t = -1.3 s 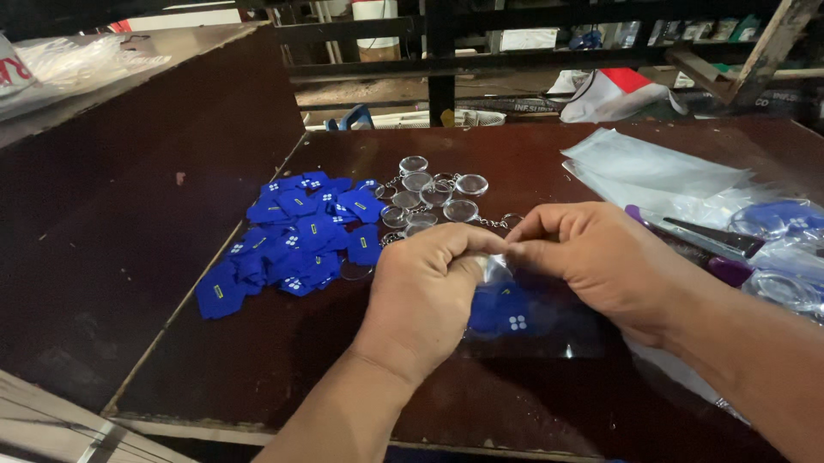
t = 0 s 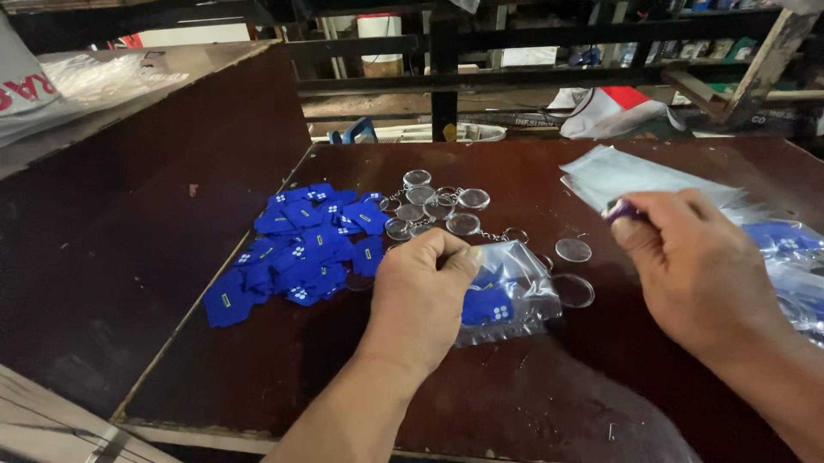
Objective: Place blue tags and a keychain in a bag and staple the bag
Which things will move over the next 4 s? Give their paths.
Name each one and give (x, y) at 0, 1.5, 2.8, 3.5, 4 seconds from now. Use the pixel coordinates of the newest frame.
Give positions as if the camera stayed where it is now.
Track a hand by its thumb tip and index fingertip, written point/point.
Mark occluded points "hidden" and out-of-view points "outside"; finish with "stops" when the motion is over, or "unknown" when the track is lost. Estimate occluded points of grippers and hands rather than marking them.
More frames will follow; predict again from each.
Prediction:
clear bag filled with blue tags: (505, 293) (519, 328) (658, 212) (720, 274) hidden
purple stapler: (626, 216) (507, 213) (556, 273) stops
clear plastic bag: hidden hidden hidden (623, 194) (641, 201)
left hand: (477, 254)/(473, 280) (517, 279)/(518, 277) (418, 226)/(422, 216) (419, 235)/(430, 236) (426, 237)/(438, 242)
right hand: (630, 223)/(629, 206) (533, 154)/(511, 212) (708, 200)/(711, 155) (663, 195)/(674, 165) (699, 214)/(683, 205)

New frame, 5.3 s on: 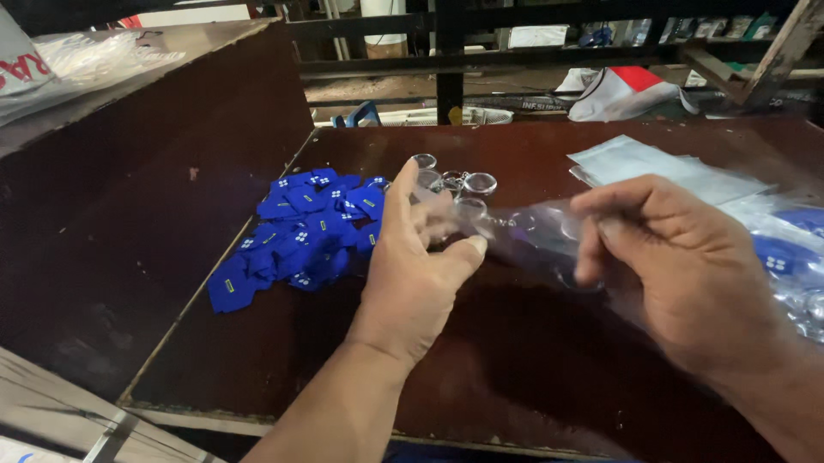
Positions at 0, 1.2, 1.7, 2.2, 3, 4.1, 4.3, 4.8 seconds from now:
clear plastic bag: (566, 251) (545, 236) (547, 264) (547, 244) (539, 235) (534, 239) (534, 246) (541, 244)
left hand: (478, 240)/(416, 166) (449, 227)/(447, 215) (465, 229)/(463, 249) (455, 204)/(436, 182) (468, 233)/(460, 256) (455, 226)/(461, 249) (455, 228)/(458, 253) (461, 227)/(468, 252)
right hand: (605, 227)/(578, 217) (630, 218)/(618, 209) (603, 236)/(593, 229) (642, 208)/(629, 212) (599, 233)/(589, 224) (593, 234)/(583, 232) (594, 235)/(583, 233) (609, 225)/(596, 223)

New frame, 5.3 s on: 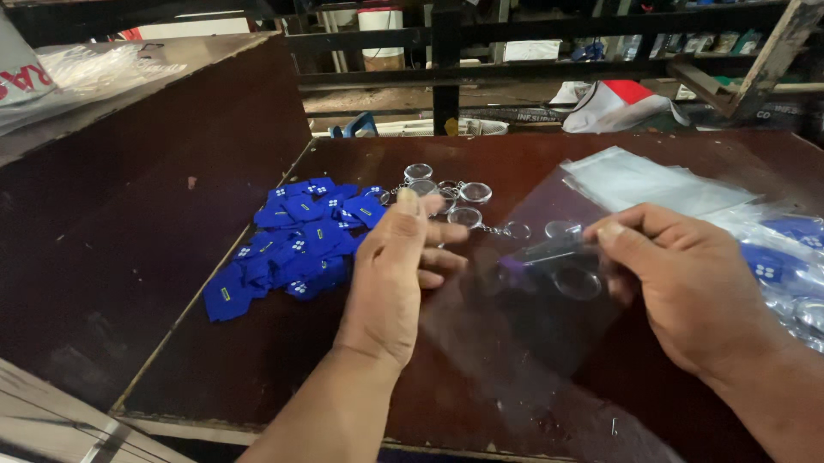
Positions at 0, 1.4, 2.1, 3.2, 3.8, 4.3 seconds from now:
clear plastic bag: (534, 289) (547, 343) stops
left hand: (426, 207)/(453, 209) (478, 246)/(475, 276) (478, 249)/(477, 270) (473, 244)/(476, 263) (475, 247)/(478, 266) (478, 244)/(475, 272)
right hand: (600, 230)/(588, 243) (554, 234)/(551, 250) (559, 238)/(554, 248) (559, 238)/(556, 249) (558, 241)/(548, 244) (556, 244)/(549, 245)

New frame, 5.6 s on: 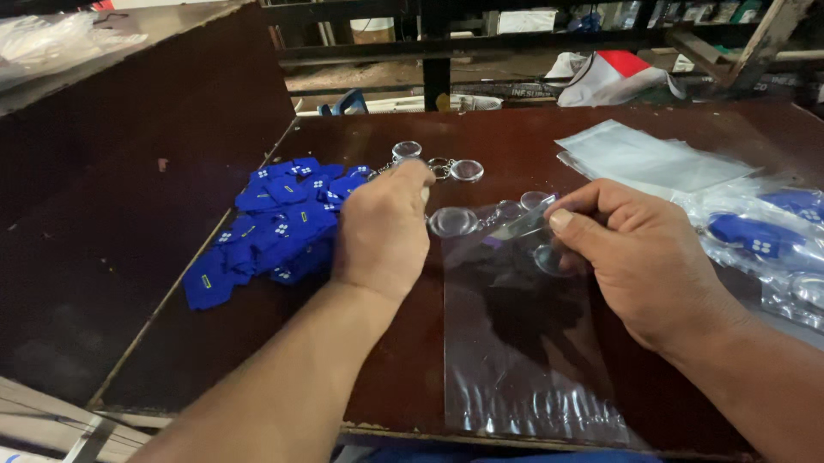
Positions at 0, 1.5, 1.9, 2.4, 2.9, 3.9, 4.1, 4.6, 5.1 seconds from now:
clear plastic bag: (528, 334) (519, 330) (520, 331) (521, 313) (533, 312) (542, 300) (547, 303) (541, 296) (514, 271)
clear round keychain: (452, 221) hidden hidden (460, 186) (456, 206) (517, 199) (518, 193) (535, 191) (568, 180)
left hand: (421, 197)/(433, 188) (439, 213)/(449, 214) (444, 166)/(441, 157) (463, 177)/(492, 188) (455, 220)/(461, 170) (485, 235)/(482, 240) (489, 246)/(489, 240) (488, 235)/(485, 241) (450, 214)/(454, 232)
right hand: (552, 216)/(548, 220) (550, 225)/(544, 235) (547, 226)/(540, 229) (563, 207)/(554, 207) (542, 229)/(516, 205) (548, 221)/(520, 217) (549, 224)/(518, 208) (563, 212)/(537, 207) (583, 202)/(571, 191)

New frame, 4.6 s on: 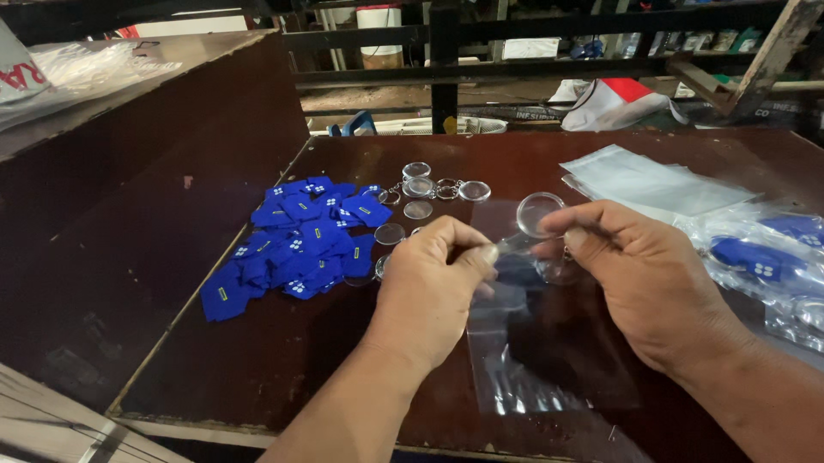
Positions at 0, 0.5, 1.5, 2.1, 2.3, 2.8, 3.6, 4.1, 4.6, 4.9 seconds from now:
clear plastic bag: (547, 315) (521, 291) (514, 300) (493, 270) (497, 272) (485, 275) (484, 275) (482, 267) (493, 274) (490, 270)
clear round keychain: (541, 215) (573, 205) (595, 199) (544, 149) (527, 139) (508, 149) (502, 169) (495, 159) (504, 168) (548, 350)
left hand: (496, 255)/(493, 261) (460, 235)/(463, 252) (467, 240)/(469, 254) (452, 227)/(458, 223) (454, 232)/(460, 226) (454, 214)/(448, 240) (450, 212)/(452, 227) (445, 202)/(450, 216) (459, 207)/(463, 219) (456, 206)/(458, 220)
right hand: (568, 235)/(543, 229) (587, 225)/(576, 215) (608, 206)/(602, 199) (552, 161)/(550, 142) (538, 151)/(539, 151) (521, 150)/(511, 155) (518, 169)/(510, 172) (511, 153)/(499, 162) (515, 166)/(507, 164) (559, 159)/(546, 156)

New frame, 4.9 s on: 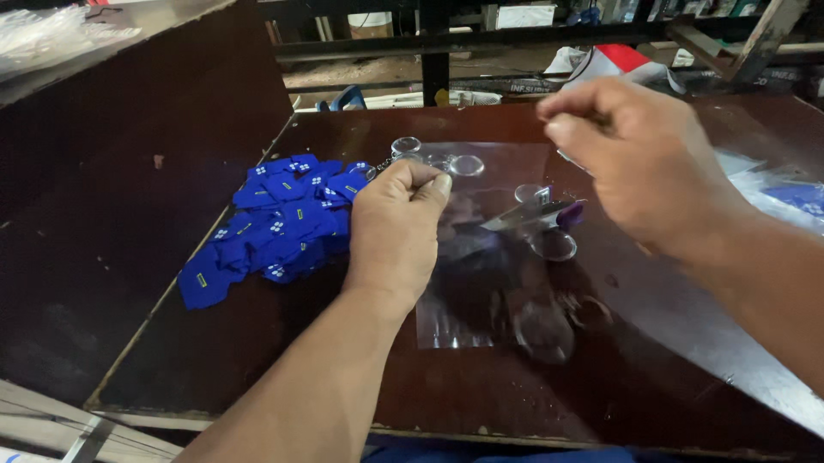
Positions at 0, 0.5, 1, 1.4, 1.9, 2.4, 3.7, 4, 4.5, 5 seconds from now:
clear plastic bag: (483, 247) (483, 249) (482, 245) (488, 251) (488, 252) (488, 250) (485, 257) (486, 260) (486, 261) (495, 260)
clear round keychain: (543, 328) (543, 328) (551, 322) (603, 229) (607, 224) (606, 223) (503, 150) (502, 160) (500, 151) (500, 161)
right hand: (556, 126)/(542, 123) (567, 309)/(545, 298) (553, 342)/(545, 303) (599, 238)/(590, 236) (609, 237)/(595, 221) (601, 241)/(589, 220) (514, 142)/(508, 146) (509, 156)/(504, 157) (513, 147)/(501, 145) (508, 156)/(495, 154)

